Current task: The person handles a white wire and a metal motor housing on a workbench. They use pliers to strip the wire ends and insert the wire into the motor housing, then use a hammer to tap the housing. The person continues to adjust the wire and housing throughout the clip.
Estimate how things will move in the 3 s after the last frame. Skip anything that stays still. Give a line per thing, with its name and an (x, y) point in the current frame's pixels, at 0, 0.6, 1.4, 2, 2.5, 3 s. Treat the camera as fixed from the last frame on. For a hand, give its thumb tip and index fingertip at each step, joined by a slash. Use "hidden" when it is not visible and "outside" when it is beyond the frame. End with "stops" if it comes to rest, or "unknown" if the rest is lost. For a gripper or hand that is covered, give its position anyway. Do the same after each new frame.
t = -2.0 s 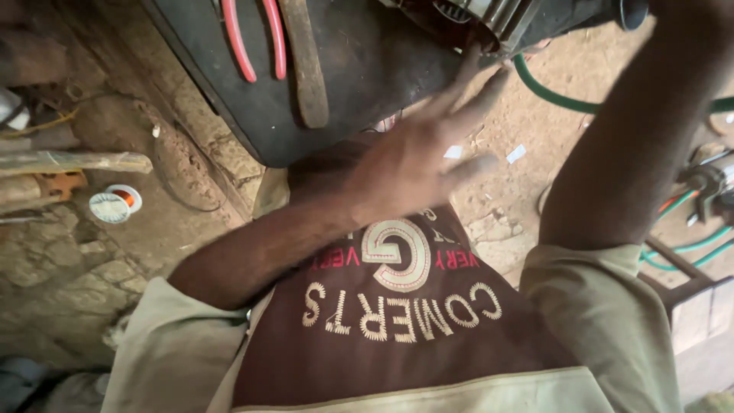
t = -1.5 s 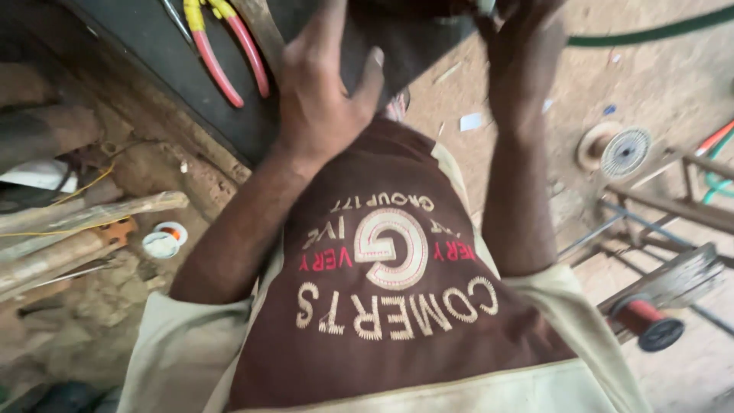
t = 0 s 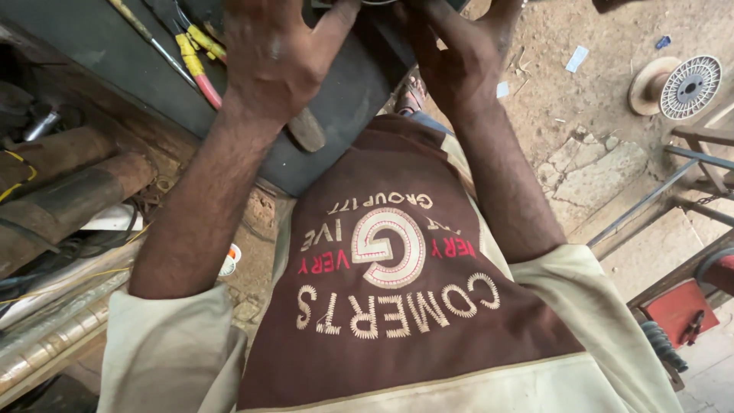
finned metal motor housing: (378, 2) (378, 6) (379, 9) (382, 9) (377, 4) (361, 5)
left hand: (331, 23)/outside (323, 23)/(334, 6) unknown
right hand: (408, 21)/outside (411, 26)/outside (420, 22)/(422, 6) (414, 23)/(426, 11) (411, 23)/(421, 8) (449, 21)/outside

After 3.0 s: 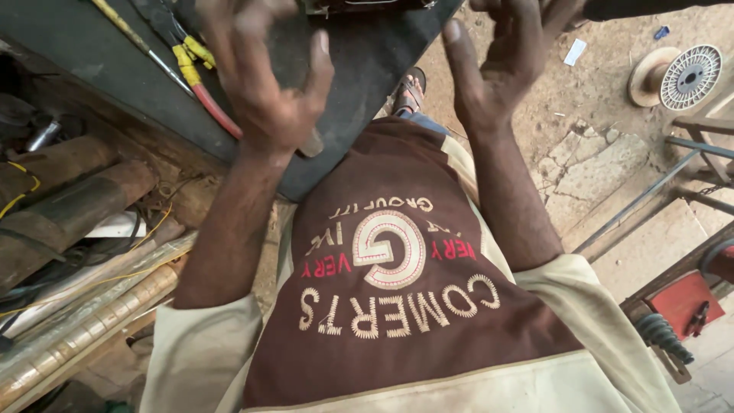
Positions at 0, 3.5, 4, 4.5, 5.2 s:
finned metal motor housing: (367, 5) hidden hidden (192, 90) (80, 147)
white wire loop: hidden hidden hidden (301, 56) (174, 255)
right hand: (455, 22)/outside (246, 59)/(264, 33) (248, 63)/(254, 49) (324, 61)/(345, 73) (224, 244)/(221, 228)

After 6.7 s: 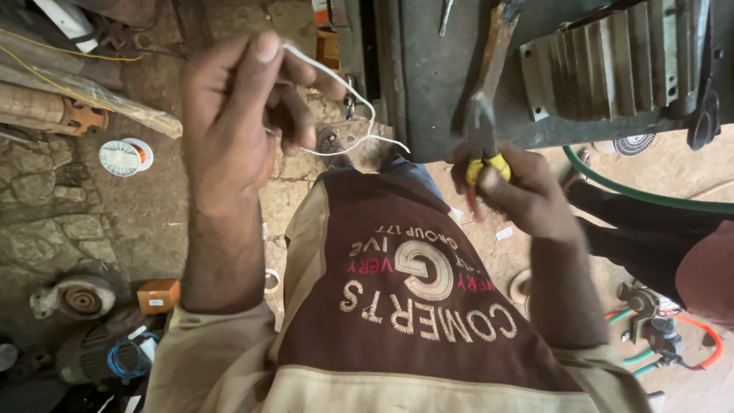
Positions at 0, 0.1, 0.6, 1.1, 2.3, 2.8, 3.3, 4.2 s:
white wire loop: (325, 103) (332, 102) (363, 112) (363, 113) (345, 131) (349, 165) (348, 274) (353, 170)
pliers with red and yellow handles: (486, 163) (486, 168) (470, 189) (470, 182) (486, 198) (472, 226) (463, 240) (472, 217)
left hand: (259, 43)/(297, 80) (273, 37)/(306, 82) (332, 32)/(353, 87) (323, 39)/(348, 92) (359, 187)/(334, 167) (387, 163)/(406, 118) (379, 321)/(412, 313) (421, 249)/(359, 30)
right hand: (477, 170)/(453, 156) (476, 195)/(458, 168) (462, 214)/(444, 161) (457, 205)/(448, 136) (474, 218)/(459, 163) (461, 249)/(439, 199) (464, 277)/(436, 248) (454, 243)/(434, 207)

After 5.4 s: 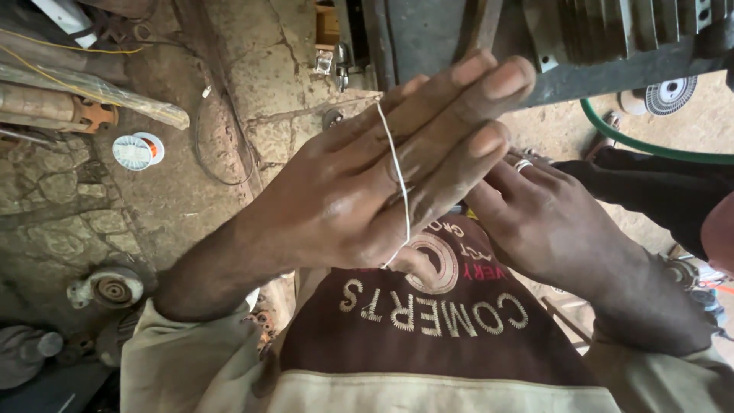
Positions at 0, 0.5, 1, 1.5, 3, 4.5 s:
white wire loop: (397, 178) (356, 225) (366, 228) (349, 221) (371, 228) (354, 221)
pliers with red and yellow handles: (468, 211) (473, 221) (455, 233) (480, 232) (466, 239) (453, 239)
left hand: (449, 176)/(495, 124) (368, 377)/(353, 74) (353, 389)/(341, 65) (411, 352)/(256, 116) (447, 335)/(265, 235) (391, 389)/(246, 101)
right hand: (469, 224)/(475, 183) (468, 245)/(428, 192) (460, 243)/(425, 199) (466, 247)/(441, 205) (476, 256)/(435, 209) (457, 249)/(425, 194)

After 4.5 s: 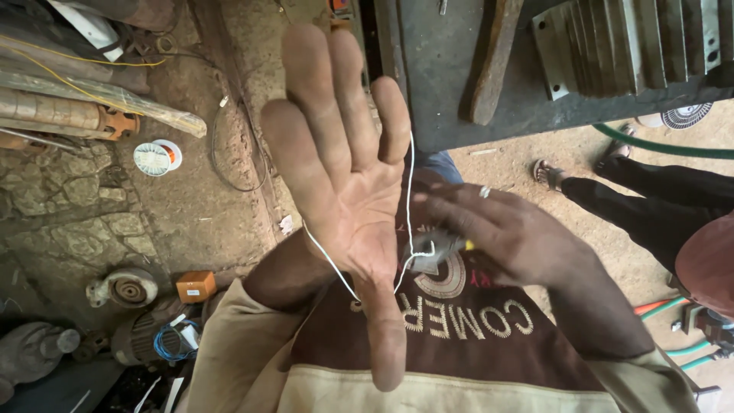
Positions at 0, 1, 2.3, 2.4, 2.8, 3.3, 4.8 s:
white wire loop: (367, 224) (350, 217) (381, 114) (379, 114) (395, 117) (366, 95) (373, 99)
pliers with red and yellow handles: (461, 245) (481, 223) (519, 196) (522, 195) (528, 226) (519, 200) (530, 179)
left hand: (398, 390)/(269, 107) (406, 359)/(236, 129) (426, 189)/(428, 177) (423, 189)/(425, 178) (444, 210)/(438, 203) (424, 182)/(414, 181) (427, 172)/(426, 171)
right hand: (465, 256)/(434, 201) (485, 218)/(466, 161) (541, 164)/(531, 131) (544, 159)/(534, 128) (526, 232)/(511, 179) (532, 196)/(510, 160) (560, 140)/(547, 114)

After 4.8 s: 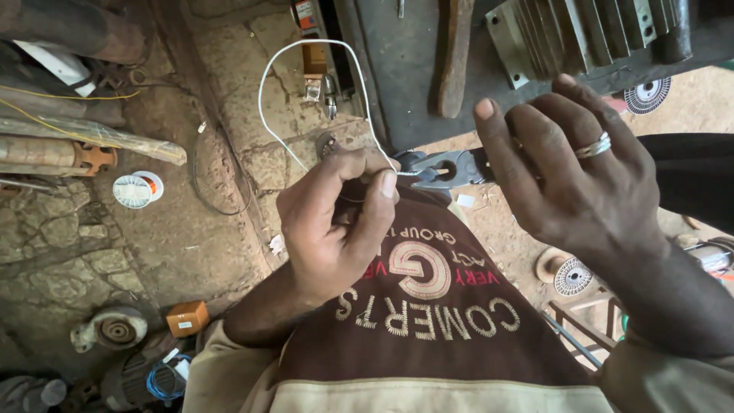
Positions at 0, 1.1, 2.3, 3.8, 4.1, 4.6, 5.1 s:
white wire loop: (319, 109) (246, 99) (375, 126) (437, 171) (416, 169) (415, 164) (433, 186)
pliers with red and yellow handles: (482, 168) (457, 164) (358, 16) stops
left hand: (382, 174)/(382, 173) (326, 150)/(327, 145) (323, 164)/(322, 107) (374, 129)/(387, 76) (358, 129)/(363, 91) (358, 132)/(362, 86) (424, 132)/(443, 100)
right hand: (509, 125)/(490, 102) (448, 181)/(432, 170) (444, 141)/(439, 179) (636, 181)/(530, 103) (597, 156)/(476, 113) (572, 146)/(468, 109) (445, 149)/(438, 132)

